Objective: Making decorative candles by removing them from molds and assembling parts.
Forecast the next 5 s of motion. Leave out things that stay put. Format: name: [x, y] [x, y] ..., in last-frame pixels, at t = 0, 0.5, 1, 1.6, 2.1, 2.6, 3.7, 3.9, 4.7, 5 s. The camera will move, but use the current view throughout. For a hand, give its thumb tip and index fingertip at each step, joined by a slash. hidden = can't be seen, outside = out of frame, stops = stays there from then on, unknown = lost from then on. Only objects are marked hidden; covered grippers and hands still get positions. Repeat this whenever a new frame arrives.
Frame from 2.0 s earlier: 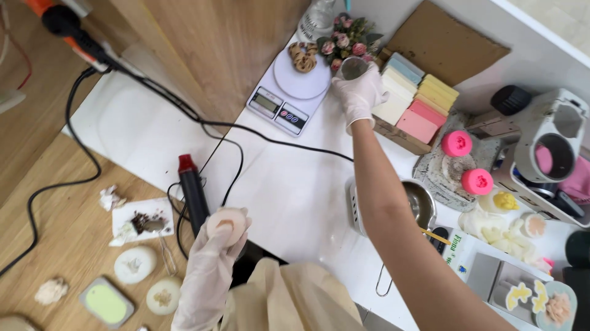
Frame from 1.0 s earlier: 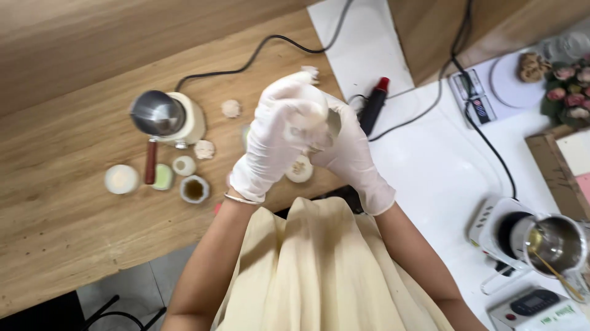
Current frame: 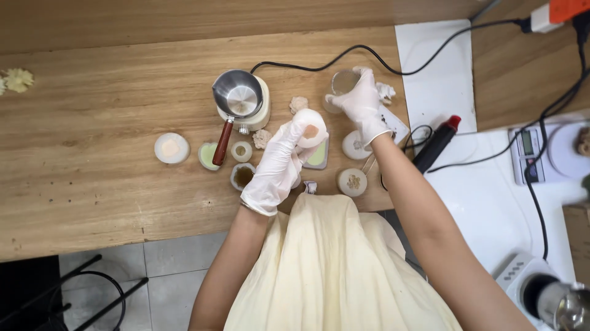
clear cup: [343, 88] [377, 79] stops
round translucent silicone mold with pale pink wax: [309, 128] [328, 108] [345, 108] [345, 108] [344, 108] [338, 100] [353, 96] [349, 97] [337, 89] [331, 88]
left hand: [296, 125]/[307, 120] [324, 102]/[324, 103] [337, 94]/[350, 98] [339, 100]/[330, 97] [331, 100]/[336, 104] [319, 89]/[320, 89] [336, 99]/[336, 90] [329, 83]/[333, 85] [334, 89]/[330, 75] [324, 83]/[325, 75]
right hand: [327, 99]/[358, 72] [340, 104]/[344, 83] [354, 109]/[351, 103] [361, 104]/[355, 101] [357, 111]/[356, 103] [357, 98]/[349, 98] [367, 98]/[361, 89] [367, 95]/[361, 87] [355, 85]/[352, 89] [344, 87]/[344, 91]

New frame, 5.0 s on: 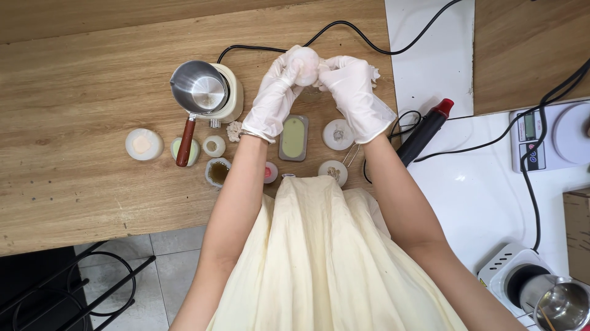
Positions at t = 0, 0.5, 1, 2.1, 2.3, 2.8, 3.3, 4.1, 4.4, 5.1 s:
round translucent silicone mold with pale pink wax: [304, 66] [301, 66] [296, 66] [302, 77] [300, 74] [300, 74] [293, 75] [292, 70] [291, 75] [292, 70]
left hand: [294, 62]/[298, 50] [294, 61]/[295, 50] [288, 59]/[292, 50] [297, 65]/[306, 58] [295, 61]/[304, 56] [294, 66]/[301, 54] [281, 80]/[290, 54] [280, 77]/[288, 45] [282, 66]/[286, 45] [283, 74]/[288, 48]
right hand: [319, 65]/[320, 69] [313, 62]/[313, 64] [324, 62]/[319, 65] [316, 67]/[317, 69] [315, 61]/[315, 67] [324, 55]/[320, 62] [325, 48]/[317, 58] [323, 68]/[320, 65] [309, 66]/[306, 74] [305, 71]/[306, 68]

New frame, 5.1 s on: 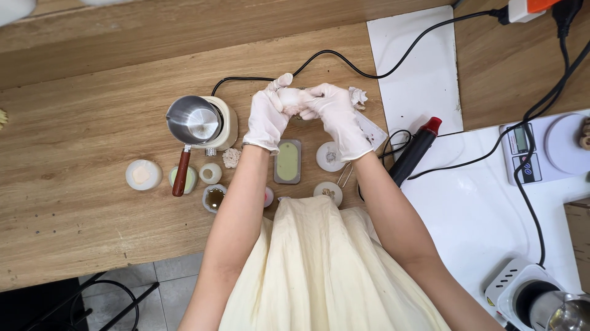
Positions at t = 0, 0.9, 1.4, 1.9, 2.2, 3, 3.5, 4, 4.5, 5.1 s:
round translucent silicone mold with pale pink wax: [291, 100] [295, 104] [288, 103] [296, 106] [302, 110] [301, 103] [298, 100] [299, 97] [302, 94] [302, 90]
left hand: [283, 104]/[287, 81] [282, 101]/[290, 83] [276, 102]/[281, 85] [287, 94]/[301, 84] [294, 98]/[308, 91] [293, 92]/[302, 86] [293, 95]/[300, 86] [290, 91]/[298, 82] [294, 90]/[297, 76] [296, 90]/[295, 74]
right hand: [303, 100]/[304, 98] [311, 101]/[311, 94] [314, 108]/[316, 102] [306, 110]/[304, 91] [310, 96]/[310, 98] [310, 100]/[312, 104] [306, 97]/[310, 103] [310, 93]/[307, 96] [306, 100]/[309, 75] [303, 93]/[302, 91]

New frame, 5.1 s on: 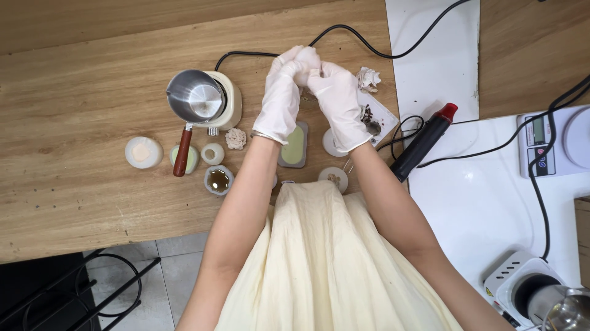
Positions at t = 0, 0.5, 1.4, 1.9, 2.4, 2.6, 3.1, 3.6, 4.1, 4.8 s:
round translucent silicone mold with pale pink wax: [307, 65] [302, 70] [302, 68] [302, 69] [302, 67] [299, 65] [301, 67] [297, 69] [296, 60] [299, 84]
left hand: [300, 65]/[299, 47] [291, 65]/[290, 50] [305, 62]/[297, 48] [298, 63]/[292, 51] [287, 53]/[292, 51] [280, 50]/[289, 50] [277, 57]/[290, 54] [276, 62]/[286, 57] [278, 60]/[282, 54] [265, 58]/[299, 53]
right hand: [308, 69]/[306, 67] [325, 70]/[317, 68] [311, 66]/[310, 81] [317, 67]/[313, 75] [296, 73]/[304, 56] [317, 74]/[315, 50] [317, 70]/[318, 62] [319, 67]/[319, 54] [327, 72]/[324, 68] [324, 71]/[315, 63]

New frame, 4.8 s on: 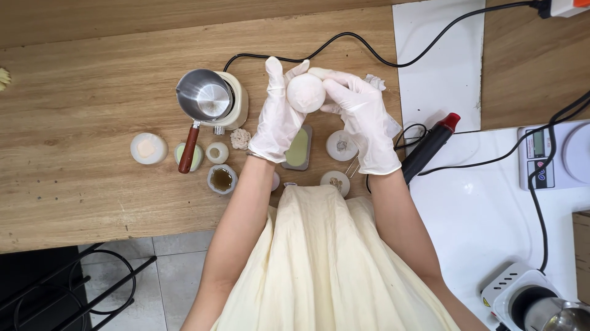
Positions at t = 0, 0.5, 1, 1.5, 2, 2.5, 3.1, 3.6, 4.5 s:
round translucent silicone mold with pale pink wax: [305, 93] [309, 92] [307, 83] [299, 84] [301, 88] [302, 86] [302, 85] [319, 107] [285, 141]
left hand: [274, 66]/[307, 63] [294, 66]/[319, 69] [289, 65]/[303, 70] [281, 62]/[302, 66] [286, 63]/[302, 70] [287, 64]/[307, 68] [283, 62]/[297, 59] [297, 94]/[310, 78] [261, 135]/[266, 126]
right hand: [331, 81]/[322, 73] [333, 89]/[330, 78] [328, 70]/[328, 70] [324, 71]/[319, 77] [313, 80]/[310, 88] [312, 83]/[311, 88] [328, 91]/[324, 92] [333, 124]/[342, 90] [324, 97]/[334, 44]

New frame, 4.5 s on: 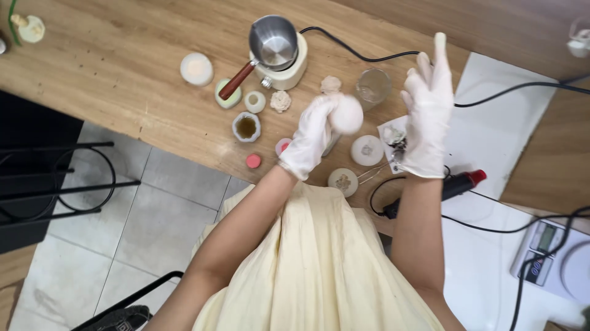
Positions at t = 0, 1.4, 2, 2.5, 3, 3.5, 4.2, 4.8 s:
round translucent silicone mold with pale pink wax: [346, 115] [205, 126] stops
coral-red wax flower: [253, 161] hidden hidden hidden [288, 148] [290, 154] [330, 167] [369, 172]
left hand: [331, 99]/[336, 95] [273, 165]/[275, 161] [272, 158]/[282, 155] [276, 168]/[276, 163] [281, 160]/[282, 154] [264, 152]/[296, 132] [250, 137]/[282, 139] [251, 144]/[268, 140]
right hand: [413, 82]/[442, 38] [270, 119]/[296, 65] [394, 174]/[379, 148] [373, 209]/[370, 189] [364, 203]/[356, 183] [283, 181]/[328, 152] [302, 166]/[336, 155] [350, 172]/[375, 167]

